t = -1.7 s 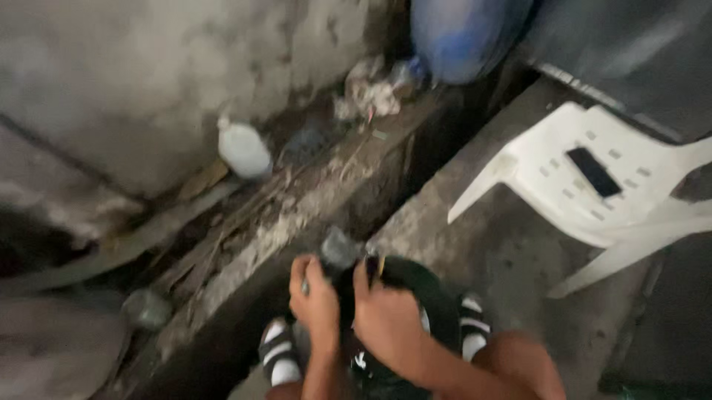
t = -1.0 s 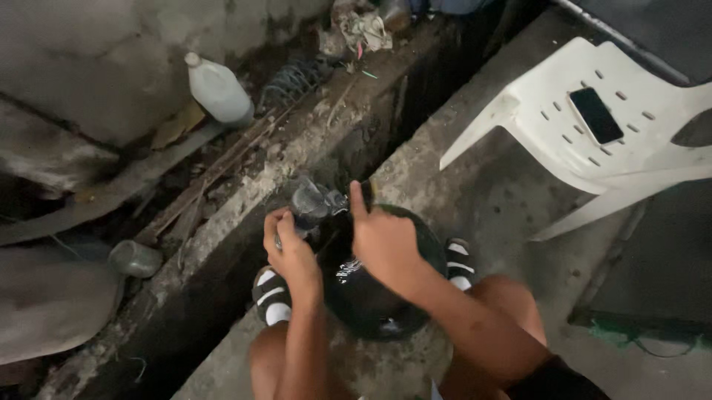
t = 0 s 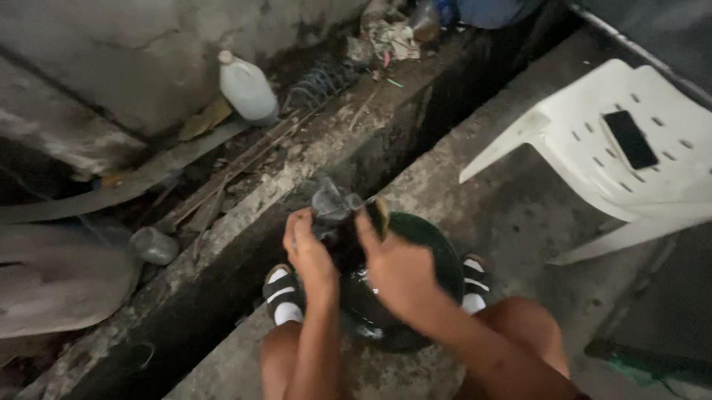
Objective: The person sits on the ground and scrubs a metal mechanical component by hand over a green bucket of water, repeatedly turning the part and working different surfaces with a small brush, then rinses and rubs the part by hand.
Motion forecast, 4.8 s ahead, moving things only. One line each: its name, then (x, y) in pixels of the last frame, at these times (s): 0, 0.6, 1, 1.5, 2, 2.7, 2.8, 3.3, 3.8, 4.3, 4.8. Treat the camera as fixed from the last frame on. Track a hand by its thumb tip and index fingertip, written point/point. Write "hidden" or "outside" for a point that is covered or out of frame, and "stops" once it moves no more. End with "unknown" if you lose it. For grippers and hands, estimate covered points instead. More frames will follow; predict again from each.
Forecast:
small black and yellow scrubbing pad: (378, 218) (378, 208) (389, 210) (387, 204) (391, 196) (385, 193) (383, 200) (376, 200) (391, 192) (388, 195) (380, 202)
right hand: (380, 244)/(369, 196) (383, 239)/(368, 196) (386, 244)/(368, 201) (389, 245)/(370, 202) (397, 235)/(369, 198) (392, 229)/(360, 197) (390, 229)/(359, 198) (389, 232)/(357, 207) (389, 238)/(369, 199) (385, 240)/(366, 199) (377, 245)/(371, 202)

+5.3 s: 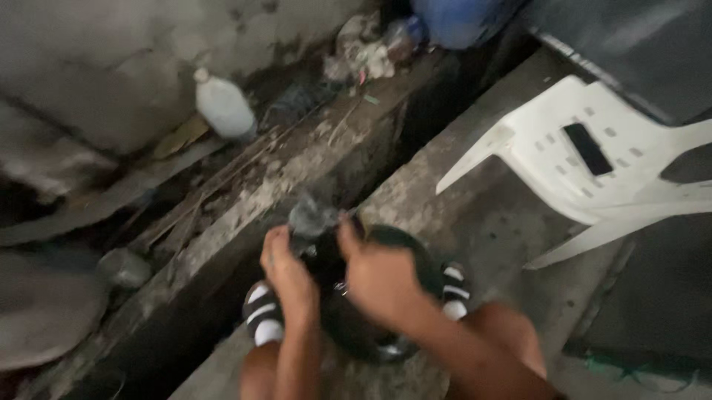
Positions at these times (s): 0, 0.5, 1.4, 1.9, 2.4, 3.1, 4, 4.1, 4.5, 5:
gray metal brake caliper: (311, 222) (312, 227) (314, 223) (306, 229) (325, 232) (368, 226) (381, 234) (393, 240) (409, 253) (431, 256)
small black and yellow scrubbing pad: (356, 228) (354, 240) (362, 220) (389, 203) hidden hidden hidden hidden hidden hidden
left hand: (282, 234)/(295, 232) (281, 233)/(292, 231) (284, 233)/(291, 230) (266, 234)/(282, 229) (278, 238)/(291, 222) (317, 223)/(357, 213) (326, 260)/(358, 204) (335, 259)/(367, 208) (348, 270)/(351, 232) (396, 300)/(379, 237)
right hand: (362, 254)/(355, 213) (358, 262)/(355, 214) (358, 255)/(359, 212) (389, 223)/(384, 192) (372, 223)/(355, 202) (404, 211)/(383, 197) (410, 210)/(389, 203) (412, 204)/(386, 202) (405, 204)/(387, 220) (404, 202)/(407, 237)

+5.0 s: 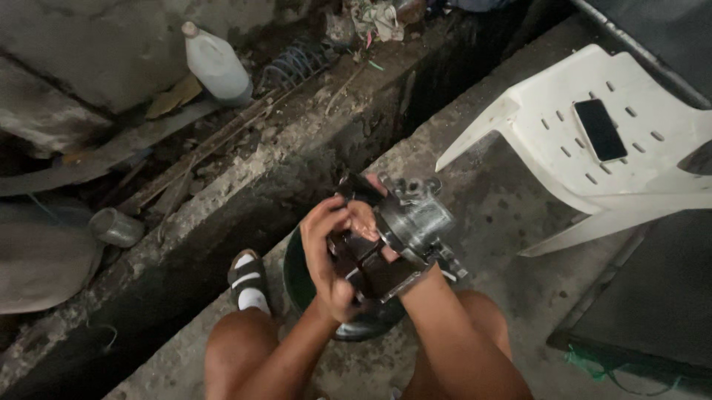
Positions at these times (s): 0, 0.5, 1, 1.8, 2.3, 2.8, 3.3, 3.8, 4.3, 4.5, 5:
gray metal brake caliper: (398, 236) (397, 233) (396, 216) (329, 217) (325, 252) (337, 234) (347, 211) (352, 220) (342, 220) (315, 220) (263, 229)
small black and yellow scrubbing pad: hidden hidden hidden hidden hidden hidden hidden hidden (369, 170) (379, 164) (309, 266)
left hand: (347, 279)/(342, 211) (374, 287)/(349, 208) (400, 276)/(362, 206) (271, 194)/(286, 209) (280, 211)/(294, 215) (277, 196)/(305, 170) (298, 185)/(344, 182) (333, 203)/(350, 198) (289, 187)/(334, 183) (260, 185)/(321, 192) (199, 201)/(260, 201)
right hand: (380, 176)/(378, 213) (401, 182)/(376, 178) (398, 185)/(376, 176) (380, 189)/(353, 178) (342, 224)/(333, 209) (352, 199)/(332, 204) (370, 174)/(346, 173) (362, 184)/(358, 197) (361, 183)/(370, 168) (373, 179)/(372, 167) (317, 261)/(290, 247)

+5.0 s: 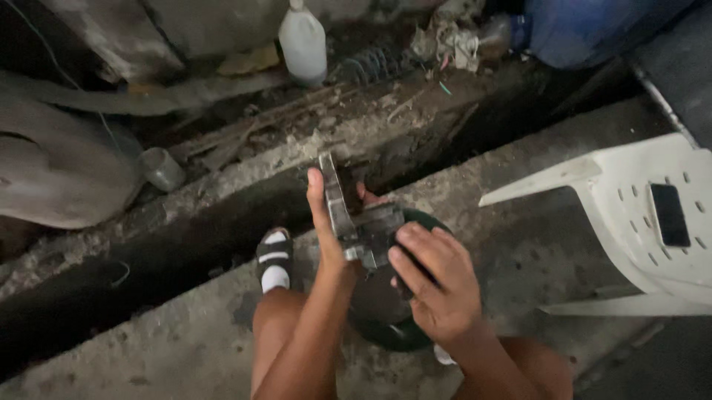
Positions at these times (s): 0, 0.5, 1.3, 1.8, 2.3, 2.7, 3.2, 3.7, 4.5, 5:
gray metal brake caliper: (356, 219) (354, 220) (341, 220) (339, 210) (333, 214) (337, 216) (350, 219) (355, 220) (343, 217) (347, 215)
small black and yellow scrubbing pad: (409, 270) (401, 268) (387, 265) (387, 266) (375, 270) (375, 278) hidden hidden (378, 280) hidden
left hand: (308, 175)/(358, 192) (303, 178)/(344, 192) (286, 184)/(327, 188) (289, 173)/(326, 179) (288, 170)/(323, 179) (297, 167)/(332, 179) (312, 170)/(344, 184) (321, 168)/(352, 184) (306, 173)/(342, 184) (308, 168)/(339, 179)
right hand: (415, 267)/(399, 247) (407, 257)/(393, 234) (396, 260)/(389, 235) (384, 256)/(375, 235) (391, 268)/(369, 246) (392, 271)/(367, 251) (404, 268)/(375, 248) (413, 266)/(384, 249) (395, 265)/(373, 251) (398, 265)/(375, 250)

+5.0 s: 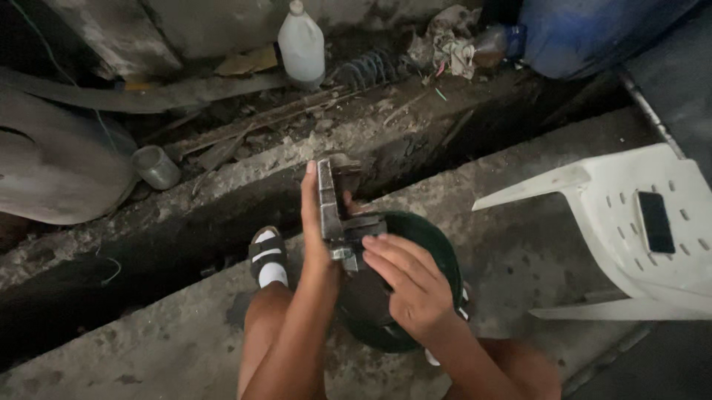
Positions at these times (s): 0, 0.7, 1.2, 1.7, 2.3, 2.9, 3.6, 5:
gray metal brake caliper: (342, 216) (351, 221) (349, 223) (353, 226) (356, 226) (365, 228) stops
small black and yellow scrubbing pad: hidden hidden hidden (371, 268) (401, 279) (424, 274) (400, 284) (397, 288)
left hand: (304, 169)/(334, 180) (319, 169)/(354, 184) (318, 173)/(351, 189) (319, 175)/(351, 194) (321, 173)/(354, 197) (330, 174)/(365, 195) (345, 174)/(378, 194) (342, 174)/(378, 187)
right hand: (391, 265)/(368, 251) (403, 274)/(377, 257) (400, 267)/(370, 254) (398, 277)/(374, 260) (407, 269)/(390, 255) (409, 268)/(407, 249) (412, 283)/(389, 252) (413, 291)/(390, 261)

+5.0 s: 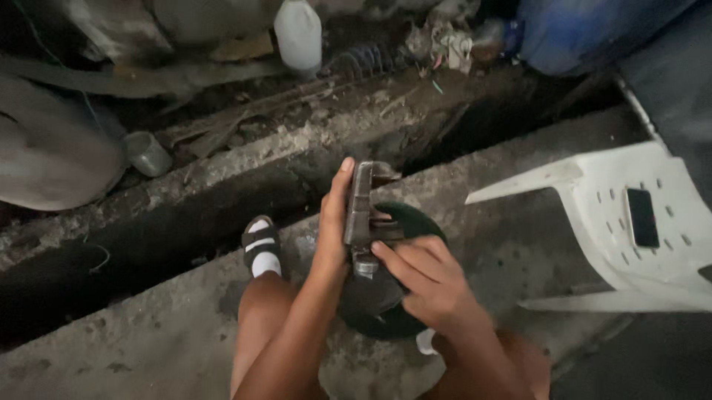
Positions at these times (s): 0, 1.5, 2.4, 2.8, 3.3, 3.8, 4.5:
small black and yellow scrubbing pad: (395, 278) (390, 285) (405, 287) (414, 286) (408, 283) (415, 279) (477, 221)
left hand: (342, 164)/(377, 179) (338, 163)/(369, 182) (353, 166)/(384, 186) (358, 167)/(389, 185) (360, 166)/(390, 183) (353, 167)/(383, 188) (342, 160)/(376, 188)
right hand: (410, 281)/(389, 252) (402, 282)/(383, 254) (417, 293)/(413, 274) (426, 287)/(402, 254) (419, 281)/(406, 251) (421, 288)/(428, 286) (483, 224)/(476, 208)

